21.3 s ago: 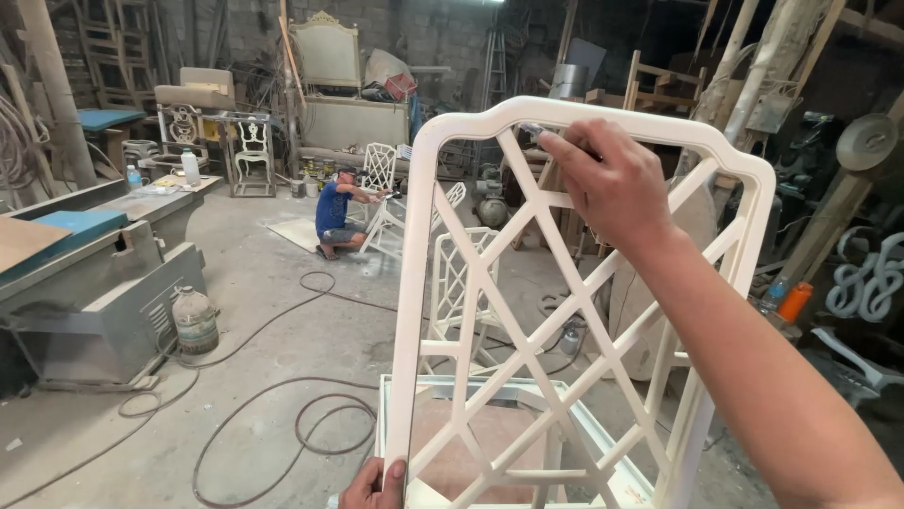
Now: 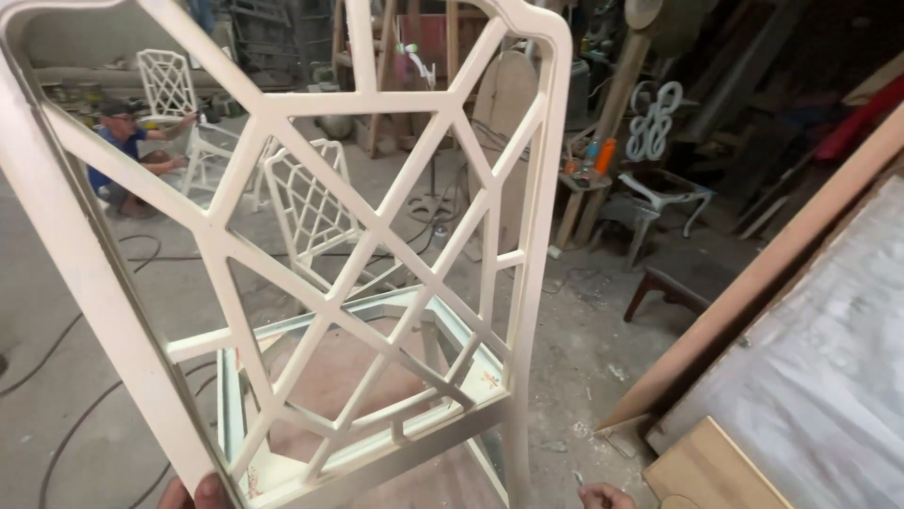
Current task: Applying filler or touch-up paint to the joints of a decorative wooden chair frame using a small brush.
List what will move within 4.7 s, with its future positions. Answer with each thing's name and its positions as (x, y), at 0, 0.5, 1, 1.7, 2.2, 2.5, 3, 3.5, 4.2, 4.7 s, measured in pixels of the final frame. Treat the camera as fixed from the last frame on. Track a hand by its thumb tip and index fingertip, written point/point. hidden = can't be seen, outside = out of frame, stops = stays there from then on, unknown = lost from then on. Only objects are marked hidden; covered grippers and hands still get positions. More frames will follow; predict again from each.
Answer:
small thin filler applicator: (581, 485) outside outside outside outside outside outside outside outside outside
right hand: (577, 467)/(583, 481) (554, 480)/(546, 476) outside outside outside outside outside outside outside outside

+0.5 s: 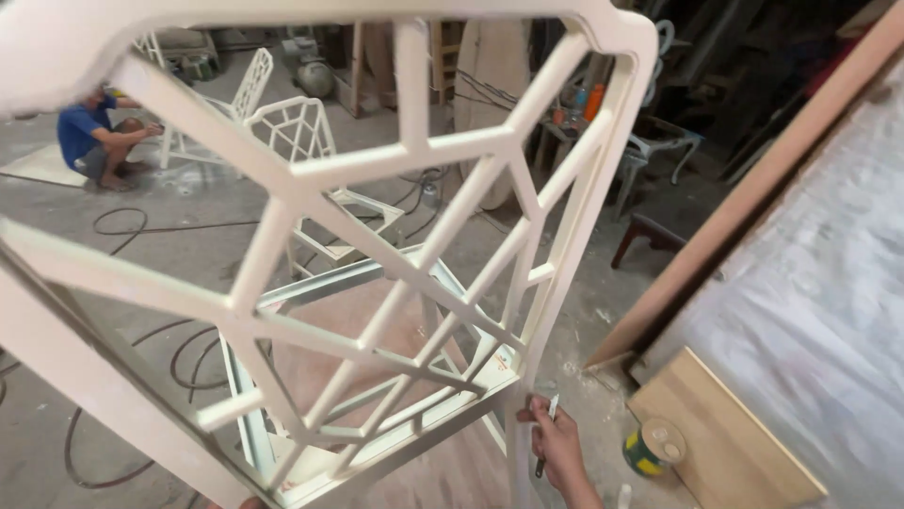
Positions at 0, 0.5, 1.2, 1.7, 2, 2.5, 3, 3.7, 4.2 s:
small thin filler applicator: (545, 436) outside outside outside outside outside outside outside outside
right hand: (536, 402)/(529, 400) outside outside outside outside outside outside outside outside

